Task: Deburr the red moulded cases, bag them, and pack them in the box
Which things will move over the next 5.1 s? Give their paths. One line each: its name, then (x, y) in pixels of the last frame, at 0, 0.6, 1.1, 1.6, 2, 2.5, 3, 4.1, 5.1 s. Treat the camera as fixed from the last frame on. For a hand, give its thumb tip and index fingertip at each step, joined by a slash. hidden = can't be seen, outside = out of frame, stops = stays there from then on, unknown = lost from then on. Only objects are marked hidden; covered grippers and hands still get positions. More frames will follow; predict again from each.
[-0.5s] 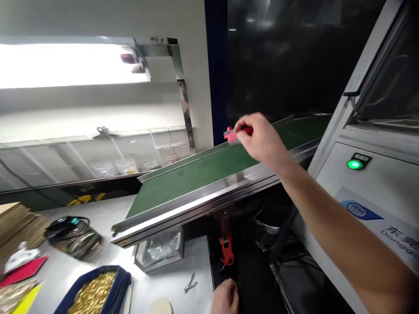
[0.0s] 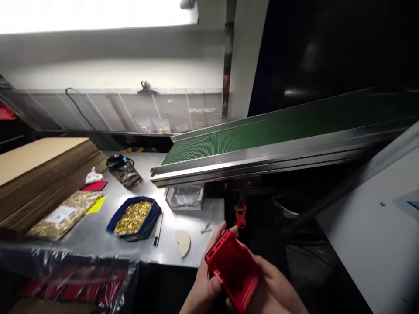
red moulded case with black rim: (234, 270) outside outside outside outside outside (212, 298) outside outside
metal nail clipper: (206, 229) (206, 229) (206, 229) (206, 229) (206, 229) (206, 229) (206, 229) (206, 229) (222, 284)
left hand: (220, 277)/(224, 229) (221, 299)/outside (225, 304)/outside (231, 306)/outside (228, 289)/(256, 302) (218, 278)/(249, 293) (196, 271)/(224, 280) (206, 282)/(237, 288) outside/(223, 291)
right hand: (245, 250)/(228, 255) (242, 287)/(237, 296) (248, 293)/(252, 313) (256, 296)/outside (250, 281)/(246, 297) (239, 267)/(231, 275) (216, 260)/(211, 273) (244, 259)/(240, 264) (226, 288)/(223, 283)

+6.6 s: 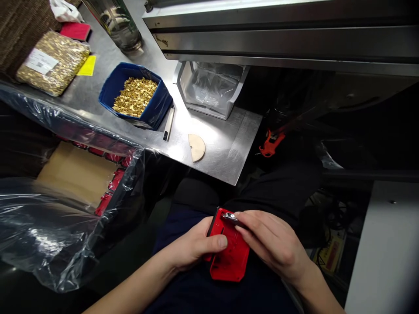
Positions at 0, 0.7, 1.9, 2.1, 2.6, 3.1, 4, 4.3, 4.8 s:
red moulded case with black rim: (228, 246) (226, 247) (229, 230) (227, 232) (227, 233) stops
metal nail clipper: (230, 218) (252, 194) (221, 156) stops
left hand: (228, 243)/(242, 237) (225, 238)/(240, 234) (226, 200)/(235, 199) (222, 197)/(233, 202) (214, 195)/(230, 198) (213, 208)/(214, 212) (213, 209)/(212, 212) stops
right hand: (244, 231)/(234, 218) (254, 204)/(252, 193) (230, 255)/(229, 254) (231, 260)/(227, 258) (235, 259)/(230, 261) (239, 256)/(237, 266) stops

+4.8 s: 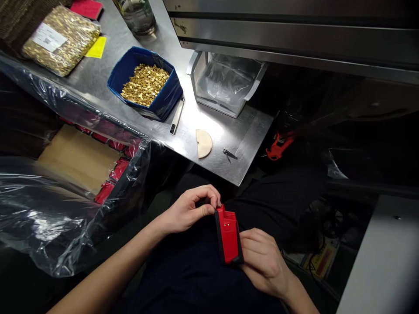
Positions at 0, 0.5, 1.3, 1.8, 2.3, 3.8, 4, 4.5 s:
red moulded case with black rim: (228, 235) (229, 235) (229, 235) (229, 234) (227, 234) (229, 212) (225, 223) (232, 216)
left hand: (220, 209)/(214, 211) (219, 209)/(213, 211) (220, 210)/(214, 211) (219, 208)/(214, 210) (220, 206)/(218, 198) (226, 194)/(236, 186) (230, 202)/(239, 205) (237, 222)/(237, 191)
right hand: (239, 257)/(236, 265) (240, 257)/(236, 264) (240, 257)/(237, 265) (240, 256)/(235, 263) (238, 257)/(233, 263) (226, 233)/(225, 225) (227, 242)/(231, 245) (234, 224)/(227, 214)

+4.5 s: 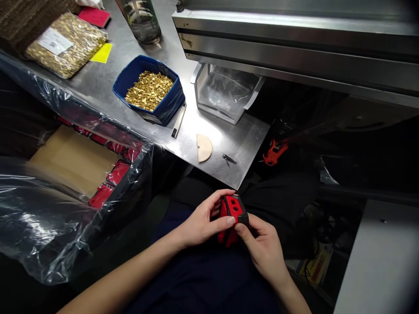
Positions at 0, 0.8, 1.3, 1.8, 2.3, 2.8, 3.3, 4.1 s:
red moulded case with black rim: (232, 218) (241, 217) (240, 231) (193, 220) (197, 220) (194, 223) (199, 225) (200, 224)
metal nail clipper: (228, 160) (228, 160) (228, 160) (225, 161) (220, 153) (223, 155) (226, 157) (226, 157)
beige half-round pad: (204, 147) (204, 147) (204, 147) (204, 147) (204, 147) (212, 164) (205, 226) (206, 227)
left hand: (238, 224)/(237, 194) (241, 255)/(233, 190) (209, 212)/(230, 192) (179, 193)/(201, 193) (187, 194)/(206, 196) (188, 195)/(209, 201) (201, 198)/(213, 205) (198, 197)/(211, 205)
right hand: (235, 226)/(228, 217) (259, 211)/(246, 211) (246, 219)/(235, 219) (226, 171)/(229, 167) (212, 155)/(219, 147) (208, 168)/(211, 167) (213, 236)/(206, 225) (212, 233)/(204, 223)

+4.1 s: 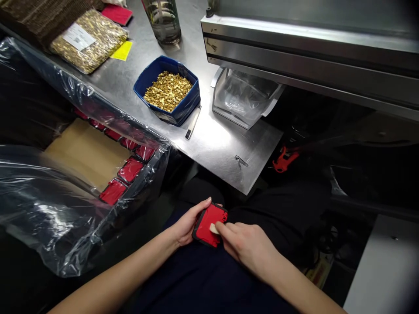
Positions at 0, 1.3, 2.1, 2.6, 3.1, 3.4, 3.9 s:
beige half-round pad: (215, 229) (212, 224) (223, 223) (213, 222) (223, 225) (223, 219) (212, 227)

